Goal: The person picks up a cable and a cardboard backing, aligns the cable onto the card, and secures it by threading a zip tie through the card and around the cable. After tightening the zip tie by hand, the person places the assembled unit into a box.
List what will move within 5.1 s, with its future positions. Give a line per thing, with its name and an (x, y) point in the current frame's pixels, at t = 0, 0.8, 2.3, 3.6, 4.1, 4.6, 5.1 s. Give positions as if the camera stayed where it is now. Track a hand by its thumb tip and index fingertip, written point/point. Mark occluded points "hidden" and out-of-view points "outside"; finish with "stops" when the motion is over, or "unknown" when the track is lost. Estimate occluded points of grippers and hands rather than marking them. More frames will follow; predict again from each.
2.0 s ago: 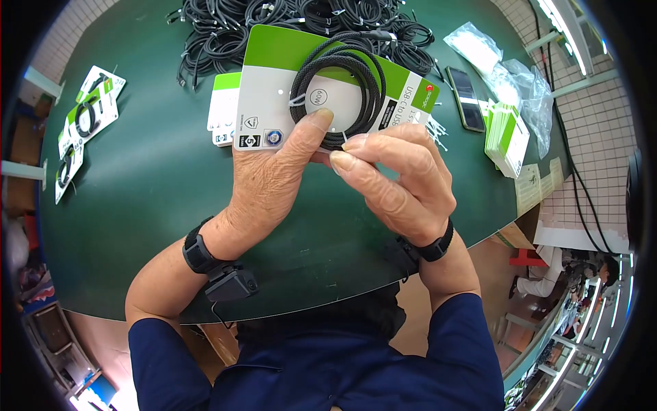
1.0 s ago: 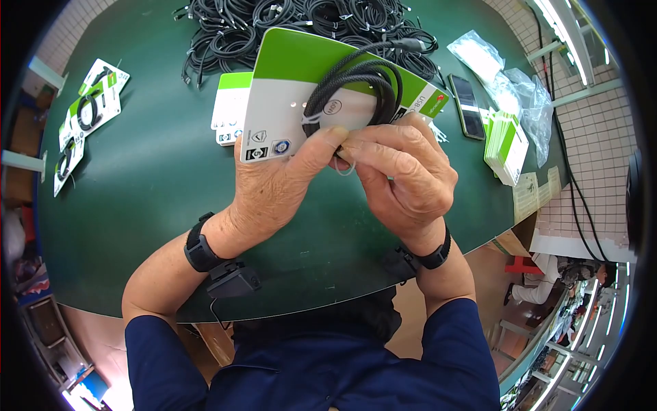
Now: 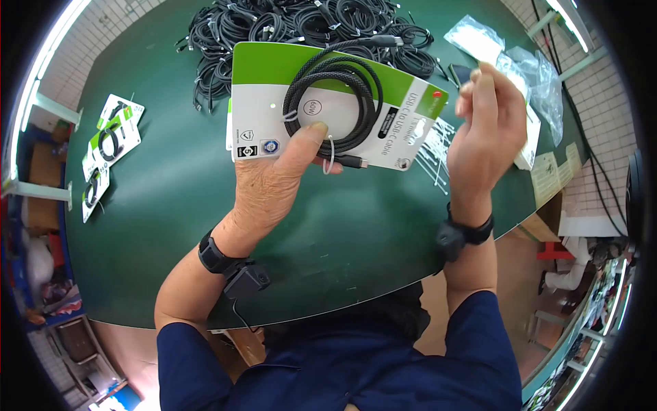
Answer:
green and white backing card: (334, 107) (371, 149) (323, 126) (329, 167) (330, 166) (333, 167) (336, 168)
coiled black cable: (333, 105) (376, 152) (313, 127) (327, 170) (328, 171) (332, 172) (336, 175)
white zip tie: (330, 156) (364, 187) hidden (324, 153) (326, 151) stops
left hand: (319, 127)/(305, 89) (359, 169)/(348, 123) (312, 151)/(309, 123) (306, 179)/(313, 164) (307, 179)/(314, 162) (309, 176)/(317, 163) (306, 175)/(321, 164)
right hand: (468, 86)/(476, 73) (382, 182)/(370, 155) (363, 138)/(359, 111) (348, 167)/(355, 152) (350, 166)/(354, 153) (360, 167)/(362, 157) (364, 166)/(365, 159)

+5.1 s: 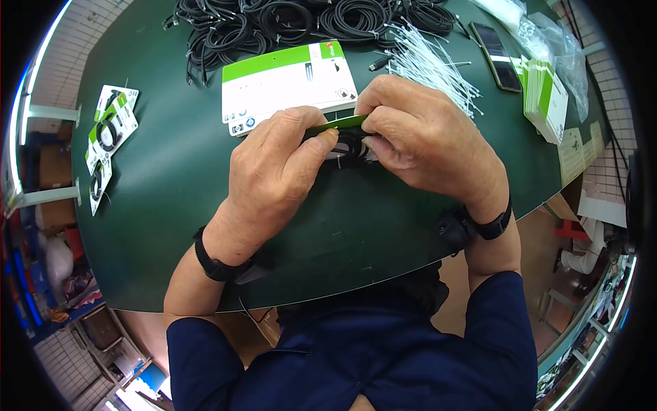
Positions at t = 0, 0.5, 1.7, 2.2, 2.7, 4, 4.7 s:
green and white backing card: (344, 137) (344, 137) (362, 148) (379, 169) (376, 169) (377, 177) (375, 171)
coiled black cable: (344, 146) (344, 145) (352, 157) (366, 177) stops
white zip tie: (337, 117) (340, 162) (345, 126) (362, 142) (359, 144) (360, 157) (363, 155)
white zip tie: hidden hidden hidden hidden (442, 72) (366, 109) (358, 141)
left hand: (310, 146)/(325, 134) (316, 145)/(320, 134) (323, 155)/(324, 150) (340, 172)/(343, 169) (338, 177)/(340, 172) stops
right hand: (378, 134)/(379, 126) (378, 135)/(379, 128) (427, 82)/(431, 80) (430, 70)/(430, 67) (428, 65)/(429, 64) (362, 92)/(364, 104) (351, 112)/(358, 121)

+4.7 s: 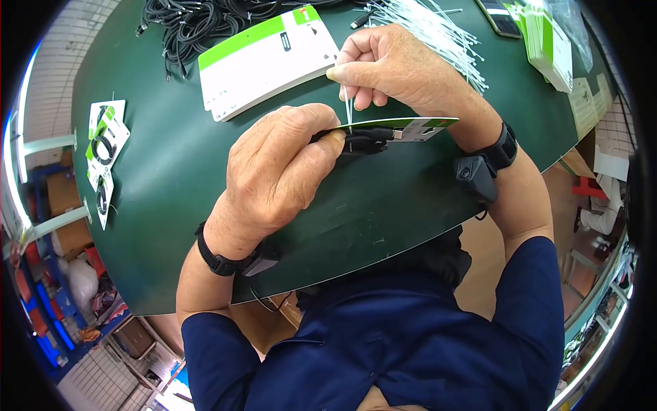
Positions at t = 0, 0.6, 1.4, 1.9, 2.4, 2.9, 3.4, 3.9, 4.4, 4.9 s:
coiled black cable: (361, 141) (364, 138) (371, 140) (374, 140) (375, 144) (374, 143) stops
white zip tie: (346, 101) (350, 138) (361, 140) (360, 139) (358, 136) (355, 133) stops
left hand: (330, 145)/(330, 139) (328, 140)/(328, 136) (336, 148)/(336, 142) (336, 145)/(332, 148) (334, 155)/(332, 151) (336, 155)/(339, 144) stops
right hand: (331, 70)/(343, 80) (340, 92)/(347, 93) (343, 115)/(344, 106) (332, 82)/(340, 88) (329, 62)/(335, 84) (328, 63)/(327, 86) (330, 56)/(317, 85) (327, 59)/(313, 77) (330, 63)/(304, 77) (332, 87)/(335, 79)

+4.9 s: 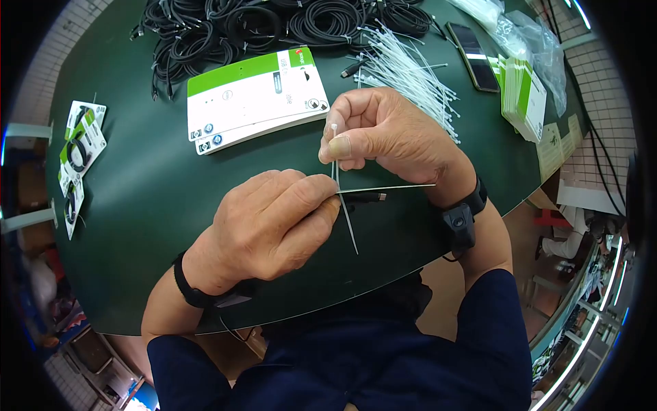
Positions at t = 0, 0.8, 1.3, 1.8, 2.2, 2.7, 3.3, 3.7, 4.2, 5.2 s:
green and white backing card: (349, 192) (344, 194) (345, 195) (352, 192) (352, 189) (350, 188) (327, 178) (312, 191) (316, 198) (320, 205)
coiled black cable: (353, 200) (354, 199) (355, 201) (355, 201) (353, 199) (352, 198) (319, 189) (314, 190) (315, 196) (319, 201)
white zip tie: (332, 171) (321, 168) (326, 166) hidden hidden hidden (327, 207) (328, 213) (331, 219) (333, 225)
white zip tie: (339, 189) (338, 183) (339, 184) (341, 191) (344, 200) (343, 202) (309, 138) (303, 136) (307, 138) (304, 143)
left hand: (321, 212)/(329, 201) (316, 214)/(321, 200) (320, 217)/(324, 205) (320, 210)/(327, 201) (320, 209)/(328, 195) (319, 205)/(329, 197) (301, 177)/(298, 167) (291, 176)/(293, 164) (303, 179)/(303, 167) (299, 185)/(303, 174)
right hand: (325, 146)/(327, 136) (325, 119)/(326, 134) (323, 128)/(323, 136) (330, 147)/(333, 153) (333, 159)/(337, 160) (335, 172)/(339, 168) (365, 102)/(371, 76) (324, 176)/(303, 132) (325, 181)/(308, 146) (314, 159)/(309, 146)

